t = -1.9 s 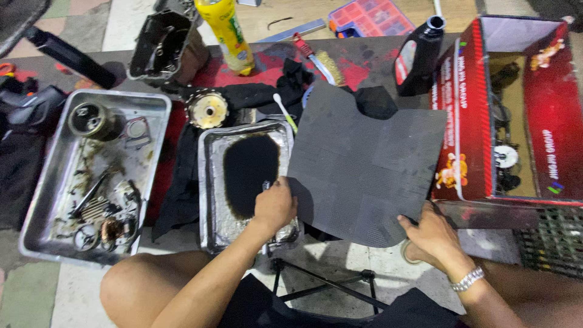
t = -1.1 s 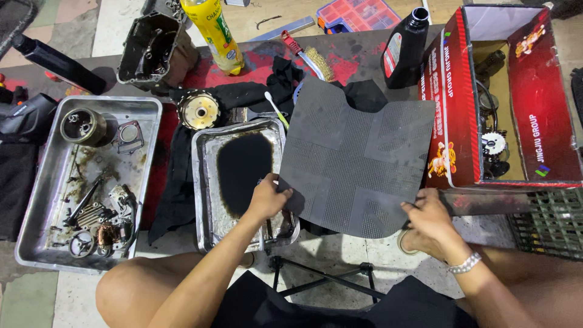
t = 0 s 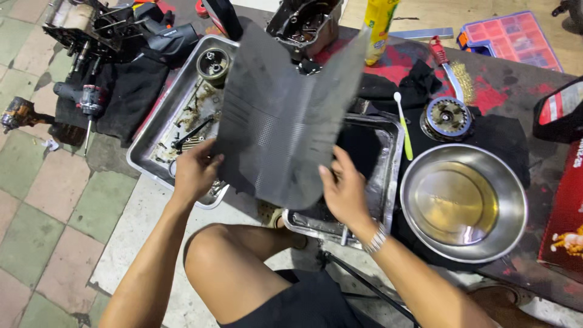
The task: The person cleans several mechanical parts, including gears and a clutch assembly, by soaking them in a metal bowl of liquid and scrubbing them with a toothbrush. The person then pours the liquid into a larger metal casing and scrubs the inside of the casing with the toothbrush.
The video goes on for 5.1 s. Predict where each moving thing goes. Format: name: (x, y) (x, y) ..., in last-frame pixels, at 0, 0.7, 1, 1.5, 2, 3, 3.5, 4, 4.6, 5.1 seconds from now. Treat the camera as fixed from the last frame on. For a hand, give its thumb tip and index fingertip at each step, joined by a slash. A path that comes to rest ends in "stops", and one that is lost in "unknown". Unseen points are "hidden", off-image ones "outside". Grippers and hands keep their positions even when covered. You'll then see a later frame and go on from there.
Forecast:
gray rubber mat: (284, 123) (259, 86) stops
round clutch hub plate with holes: (447, 117) (447, 117) (447, 117) (461, 124) (473, 120) (529, 206) (518, 204) (555, 209) stops
dark clutch friction ring: hidden hidden hidden hidden hidden hidden (469, 199) (490, 204) (531, 183) (573, 211)
left hand: (222, 156)/(216, 138) (248, 112)/(243, 101) (417, 140)/(409, 132) (433, 142)/(476, 106) (436, 139)/(477, 103) (451, 223)/(498, 195) (422, 226)/(449, 181) (463, 191)/(461, 175) (443, 167)/(436, 161) (434, 180)/(423, 172)
right hand: (323, 169)/(334, 147) (368, 243)/(364, 233) (477, 251)/(474, 231) (479, 233)/(474, 215) (478, 232)/(473, 219) (449, 261)/(440, 241) (453, 259)/(443, 240) (451, 259)/(445, 239) (453, 260)/(443, 238) (470, 249)/(473, 218)

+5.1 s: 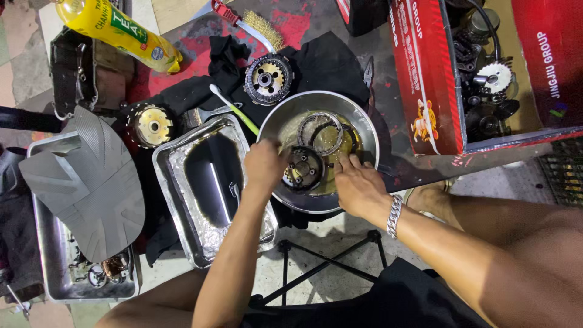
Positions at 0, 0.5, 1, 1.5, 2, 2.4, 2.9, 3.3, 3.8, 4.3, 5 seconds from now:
silver toothed steel ring: (321, 133) (308, 130) (296, 139) (313, 135) (339, 147) (337, 155) (331, 135) (307, 139) (312, 143) (309, 130) (341, 138)
left hand: (290, 150)/(281, 147) (287, 133)/(280, 127) (306, 148)/(298, 142) (333, 146)/(327, 144) (345, 169)/(345, 161) (350, 174)/(344, 162) (308, 139)/(307, 130) (281, 149)/(282, 143) (290, 154)/(285, 147) (290, 128)/(287, 125) (339, 144)/(330, 135)
right hand: (349, 193)/(340, 162) (347, 199)/(345, 181) (352, 196)/(351, 166) (335, 210)/(335, 202) (315, 233)/(323, 215) (317, 237)/(327, 221) (321, 216)/(321, 195) (335, 148)/(335, 141) (336, 149)/(335, 143) (342, 183)/(341, 174) (342, 190)/(342, 186)

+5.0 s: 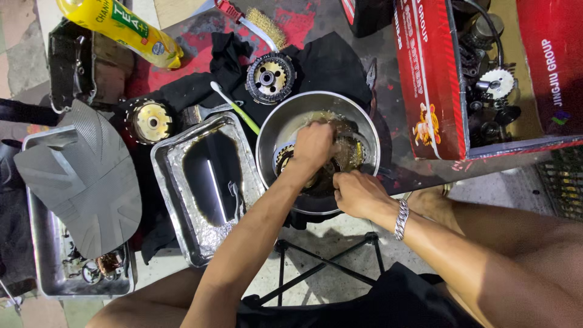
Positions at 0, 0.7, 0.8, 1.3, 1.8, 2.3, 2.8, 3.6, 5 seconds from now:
silver toothed steel ring: (339, 141) (312, 143) (310, 142) (305, 145) (306, 150) (315, 141) (322, 145) (324, 149) (304, 149)
round clutch basket with brass-colored face: (150, 121) (150, 121) (150, 121) (150, 121) (150, 121) (149, 122) (138, 117) (339, 56) (332, 73)
left hand: (337, 147)/(328, 138) (305, 148)/(302, 140) (303, 150)/(301, 143) (296, 155)/(293, 149) (285, 164)/(285, 160) (171, 127)/(164, 128) (147, 116)/(143, 121) (326, 41)/(322, 47) (295, 154)/(292, 148)
right hand: (339, 193)/(339, 190) (333, 196)/(335, 190) (332, 196)/(334, 189) (328, 186)/(335, 182) (328, 157)/(325, 161) (340, 151)/(337, 153) (342, 153)/(340, 156) (343, 158)/(340, 162) (337, 163)/(336, 155)

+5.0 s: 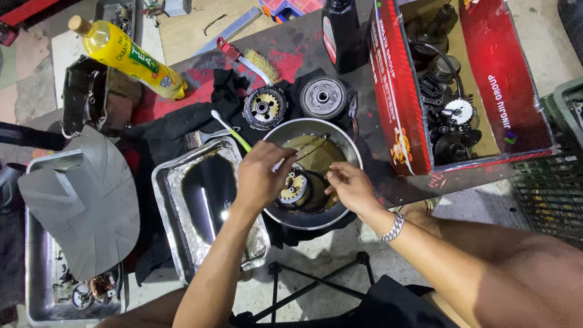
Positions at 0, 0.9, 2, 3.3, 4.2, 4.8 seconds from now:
silver toothed steel ring: (302, 151) (184, 131) (325, 91) stops
dark clutch friction ring: (291, 188) (291, 188) (291, 188) (321, 149) (316, 184) (322, 153)
left hand: (293, 158)/(292, 152) (176, 142)/(176, 142) (305, 95)/(302, 96) (308, 151)/(301, 143) (301, 157)/(298, 154) (310, 148)/(300, 144)
right hand: (330, 172)/(329, 166) (319, 184)/(317, 181) (322, 185)/(320, 183) (340, 187)/(341, 164) (341, 208)/(339, 181) (337, 204)/(339, 173)

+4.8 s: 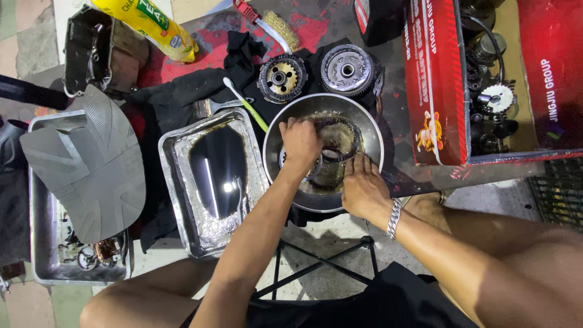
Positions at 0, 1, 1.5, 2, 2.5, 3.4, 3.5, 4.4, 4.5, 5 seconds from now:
dark clutch friction ring: (335, 138) (330, 128) (331, 129) (327, 126) (333, 134) (344, 70) stops
dark clutch friction ring: (339, 159) (339, 159) (339, 159) (339, 159) (339, 159) (339, 159) (339, 159) (346, 138) (348, 138) (349, 147)
left hand: (322, 132)/(312, 128) (306, 139)/(301, 132) (306, 139)/(301, 131) (299, 137)/(297, 131) (300, 145)/(301, 137) (314, 74)/(312, 76) (309, 76)/(306, 75) (332, 133)/(328, 130) (332, 132)/(326, 130) (329, 132)/(323, 123)
right hand: (348, 193)/(353, 160) (344, 198)/(349, 170) (344, 198)/(349, 171) (345, 199)/(349, 171) (343, 199)/(346, 174) stops

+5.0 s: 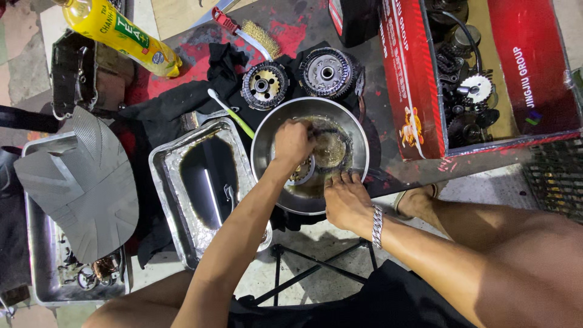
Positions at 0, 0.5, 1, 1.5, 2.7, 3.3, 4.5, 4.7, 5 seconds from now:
round clutch hub plate with holes: (295, 164) (295, 164) (295, 164) (295, 164) (295, 164) (297, 153) (298, 135) (329, 144) (335, 147)
dark clutch friction ring: (330, 150) (327, 133) (313, 140) (312, 138) (325, 77) (326, 72) stops
left hand: (313, 137)/(307, 128) (304, 141)/(302, 132) (289, 148)/(285, 140) (289, 146)/(284, 139) (300, 85)/(301, 87) (300, 169)/(306, 158) (297, 159)/(303, 153) (325, 163)/(334, 156) (323, 155)/(323, 149)

